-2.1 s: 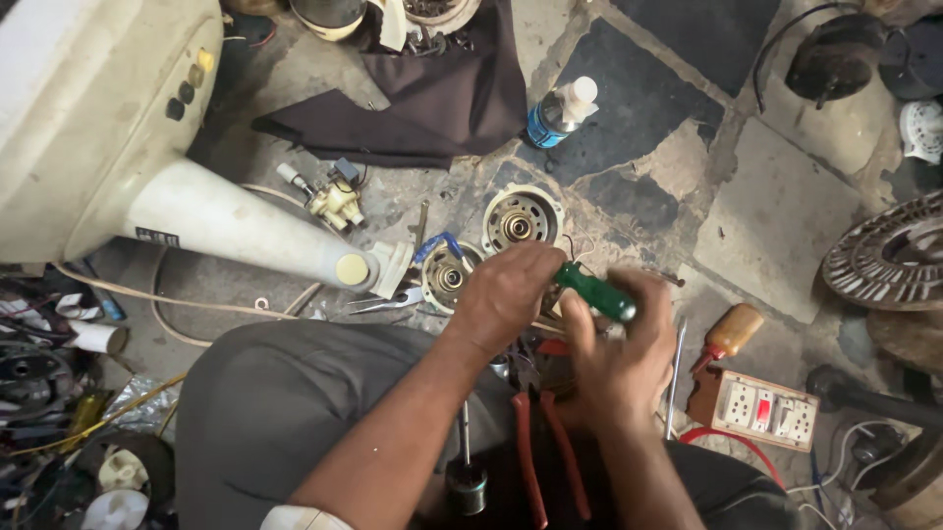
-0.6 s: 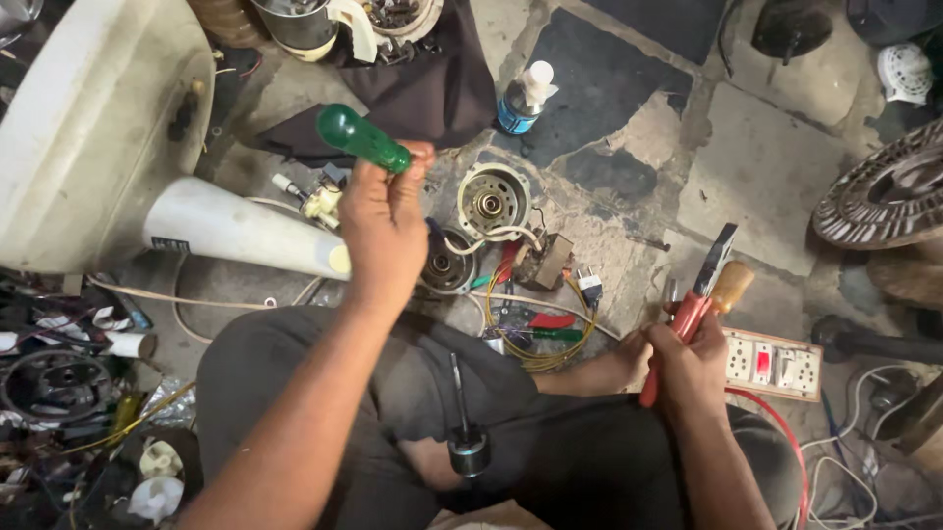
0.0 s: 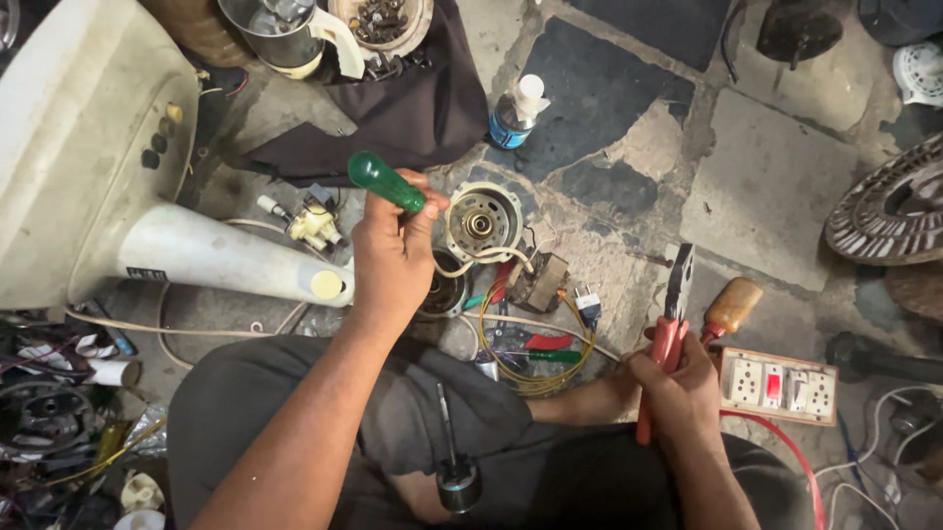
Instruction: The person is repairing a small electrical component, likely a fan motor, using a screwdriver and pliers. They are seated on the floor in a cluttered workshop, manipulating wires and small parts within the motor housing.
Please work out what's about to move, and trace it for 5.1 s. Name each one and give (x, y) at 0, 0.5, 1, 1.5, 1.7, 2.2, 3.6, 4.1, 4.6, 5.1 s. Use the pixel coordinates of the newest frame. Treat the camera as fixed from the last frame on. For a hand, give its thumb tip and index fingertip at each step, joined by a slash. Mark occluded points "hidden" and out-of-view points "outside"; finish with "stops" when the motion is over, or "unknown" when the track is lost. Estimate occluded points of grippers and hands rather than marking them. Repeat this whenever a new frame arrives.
green-handled screwdriver with yellow shaft: (401, 191) (400, 182) (487, 151) (466, 145) (476, 157) (466, 168) (509, 172) (501, 191) (418, 126) (508, 180)
red-handled pliers: (669, 331) (671, 336) (671, 330) (660, 338) (655, 339) (656, 340) (653, 325) (657, 151) (625, 283) (627, 281)
left hand: (430, 204)/(420, 184) (436, 200)/(416, 179) (496, 170)/(500, 141) (489, 156)/(487, 121) (495, 162)/(491, 125) (488, 176)/(486, 146) (513, 183)/(518, 141) (512, 193)/(513, 157) (449, 139)/(445, 105) (514, 191)/(519, 154)
right hand: (637, 353)/(656, 325) (635, 360)/(655, 334) (634, 362)/(649, 337) (622, 386)/(633, 358) (620, 391)/(629, 362) (617, 391)/(628, 363) (614, 370)/(625, 341) (644, 213)/(661, 161) (612, 331)/(632, 301) (613, 335)/(638, 297)

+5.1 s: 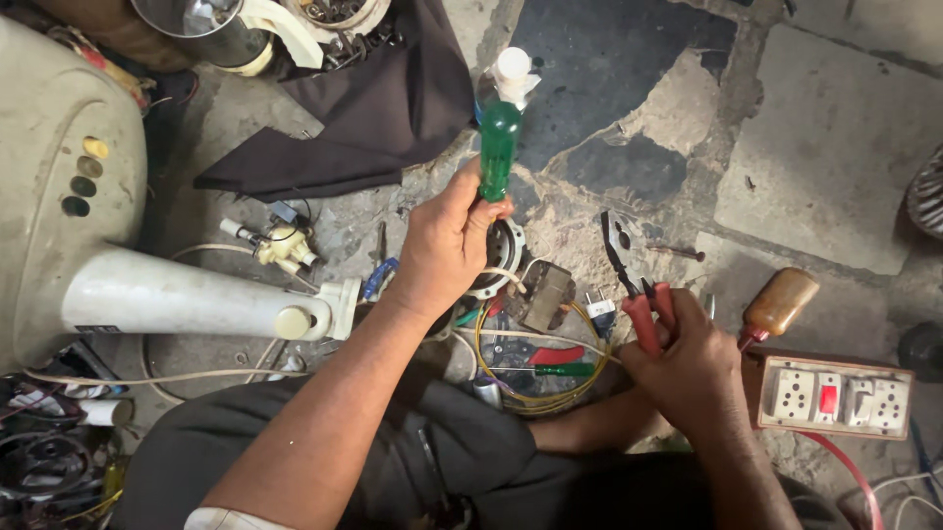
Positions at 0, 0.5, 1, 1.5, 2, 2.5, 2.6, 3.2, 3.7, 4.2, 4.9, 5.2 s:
green-handled screwdriver with yellow shaft: (495, 174) (498, 183) (504, 185) (639, 206) stops
red-handled pliers: (639, 299) (641, 296) (941, 216) (692, 258) (656, 250) (634, 257) (628, 256) (623, 263) (623, 263) (623, 263) (595, 247) (597, 248)
round metal motor end cover with pale rim: (497, 256) (497, 256) (497, 256) (497, 256) (482, 237) (487, 242) (487, 242) (503, 241) stops
long dark screw: (678, 252) (678, 252) (678, 252) (678, 252) (678, 252) (678, 252) (678, 252) (675, 250) (674, 249) (549, 278) (500, 208) (504, 209)
left hand: (495, 198)/(495, 153) (502, 202)/(503, 161) (502, 210)/(507, 169) (465, 187)/(476, 169) (463, 223)/(441, 211) (481, 245)/(450, 215) (484, 249)/(452, 218) (531, 291)/(510, 235) (523, 284)/(494, 239) (510, 299)/(538, 265) (500, 217)/(497, 208) (501, 215)/(502, 211)
right hand: (631, 345)/(663, 299) (631, 345)/(661, 304) (790, 239)/(816, 215) (645, 289)/(673, 253) (638, 286)/(679, 249) (624, 298)/(658, 262) (621, 299)/(654, 259) (680, 265)/(677, 237) (683, 260)/(688, 250) (532, 303)/(537, 288) (636, 278)/(645, 247) (629, 284)/(648, 253)

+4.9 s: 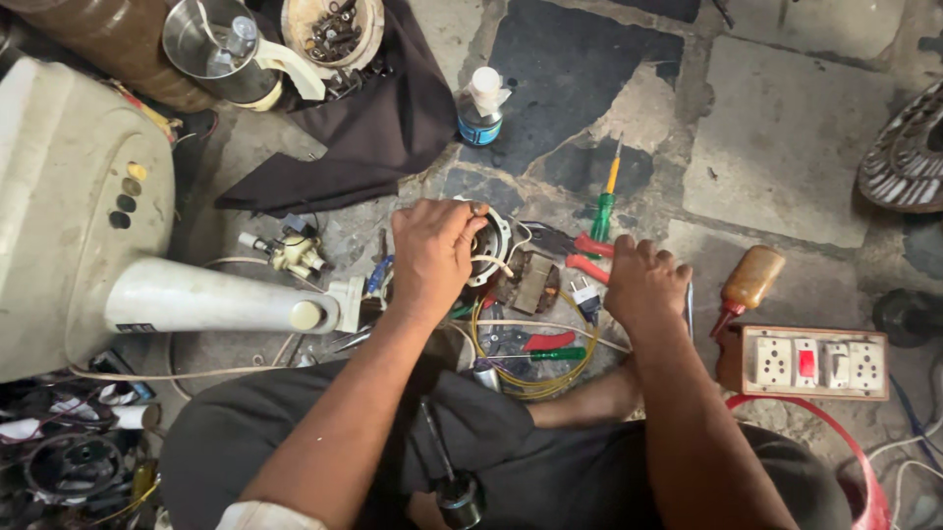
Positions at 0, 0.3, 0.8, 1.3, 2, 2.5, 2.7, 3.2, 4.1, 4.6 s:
red-handled pliers: (581, 252) (583, 253) (606, 237) (588, 222) (674, 263) (694, 291) (677, 270) (643, 267) (571, 231) (697, 199)
long dark screw: (480, 209) (484, 210) (487, 211) (490, 208) hidden hidden hidden (499, 212) (499, 215) hidden
left hand: (484, 220)/(480, 213) (484, 219)/(486, 215) (487, 217)/(487, 215) (493, 219)/(491, 207) (438, 222)/(442, 213) (487, 435)/(492, 405) (454, 371)/(458, 333) (503, 220)/(499, 215) (505, 225)/(500, 221) (453, 191)/(460, 184)
right hand: (620, 277)/(627, 248) (615, 284)/(630, 254) (605, 293)/(632, 264) (579, 304)/(607, 256) (653, 330)/(695, 280) (681, 349)/(727, 315) (666, 336)/(708, 294) (646, 329)/(679, 284) (577, 304)/(615, 248) (656, 280)/(691, 237)

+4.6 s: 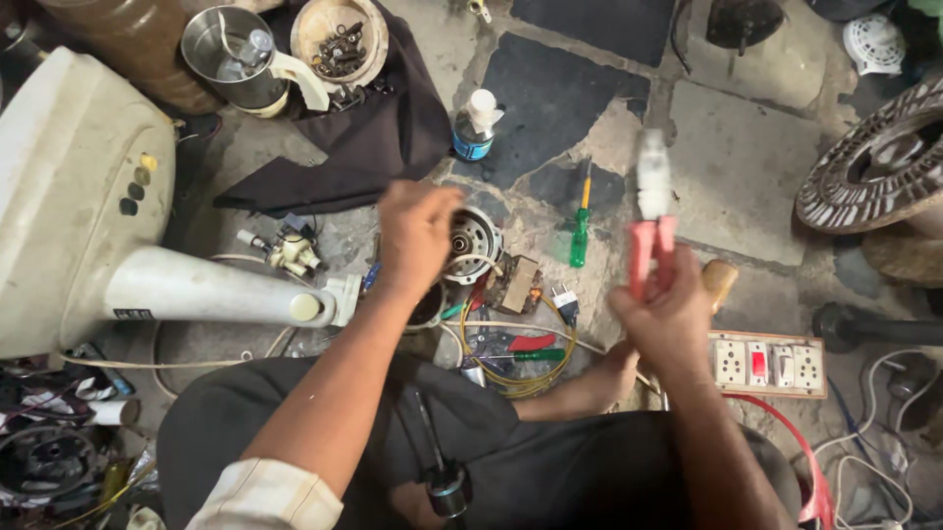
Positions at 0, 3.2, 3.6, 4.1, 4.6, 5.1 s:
red-handled pliers: (653, 225) hidden hidden hidden hidden (653, 267)
metal punch rod: hidden hidden hidden (183, 328) outside (114, 375)
left hand: (452, 204)/(459, 197) (4, 349)/outside (70, 306)/(72, 304) (116, 315)/(105, 307) outside (122, 375)/(109, 351)

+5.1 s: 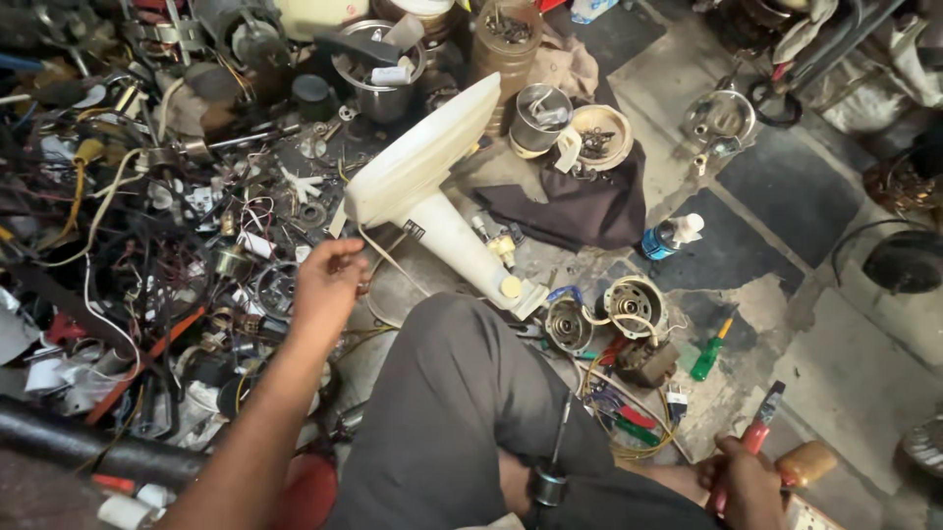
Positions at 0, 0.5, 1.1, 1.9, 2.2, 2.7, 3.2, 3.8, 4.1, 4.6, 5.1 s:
red-handled pliers: (754, 436) (739, 425) (729, 431) (721, 446) (709, 439) (710, 438) (727, 396) (777, 409) (750, 444) (752, 430) (828, 357)
metal punch rod: (351, 262) hidden hidden (664, 283) (647, 296) (644, 300) (650, 305) (632, 246) (632, 243) (648, 295) (646, 306)
left hand: (360, 265)/(364, 245) (417, 324)/(419, 306) (352, 265)/(363, 269) (669, 299)/(669, 283) (657, 304)/(663, 296) (653, 305)/(660, 297) (652, 310)/(664, 297) (641, 253)/(647, 247) (645, 247)/(649, 240) (659, 299)/(667, 293) (653, 312)/(662, 298)
right hand: (724, 434)/(716, 458) (710, 426)/(708, 439) (699, 432)/(699, 449) (694, 450)/(700, 456) (684, 445)/(693, 451) (684, 443)/(686, 448) (698, 415)/(729, 413) (739, 415)/(756, 410) (733, 428)/(729, 434) (730, 418)/(728, 426) (754, 363)/(799, 356)

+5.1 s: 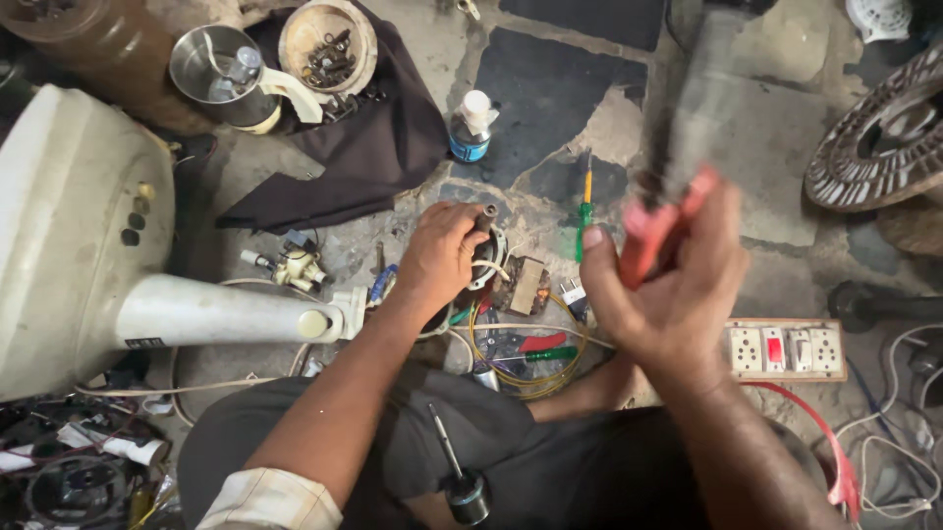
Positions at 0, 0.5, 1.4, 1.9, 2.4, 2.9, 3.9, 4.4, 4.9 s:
red-handled pliers: (663, 199) (642, 258) (620, 256) (617, 257) (580, 228) (606, 288) (495, 212) (570, 297) (492, 262)
round metal motor end cover with pale rim: (486, 256) (486, 256) (486, 256) (486, 256) (486, 256) (486, 256) (486, 256) (486, 256) (445, 225)
metal punch rod: (483, 219) (409, 186) (423, 212) (430, 212) (442, 214) (400, 198) (444, 208) (391, 190) (408, 194)
left hand: (485, 234)/(483, 211) (415, 195)/(415, 189) (441, 225)/(432, 209) (448, 225)/(436, 210) (456, 229)/(441, 214) (424, 208)/(414, 200) (456, 225)/(442, 211) (415, 200)/(386, 199) (423, 221)/(406, 206)
right hand: (592, 258)/(634, 216) (616, 298)/(644, 265) (601, 296)/(628, 281) (598, 299)/(626, 273) (540, 255)/(569, 214) (591, 339)/(610, 294) (528, 270)/(531, 207) (542, 329)/(559, 295) (484, 296)/(492, 256)

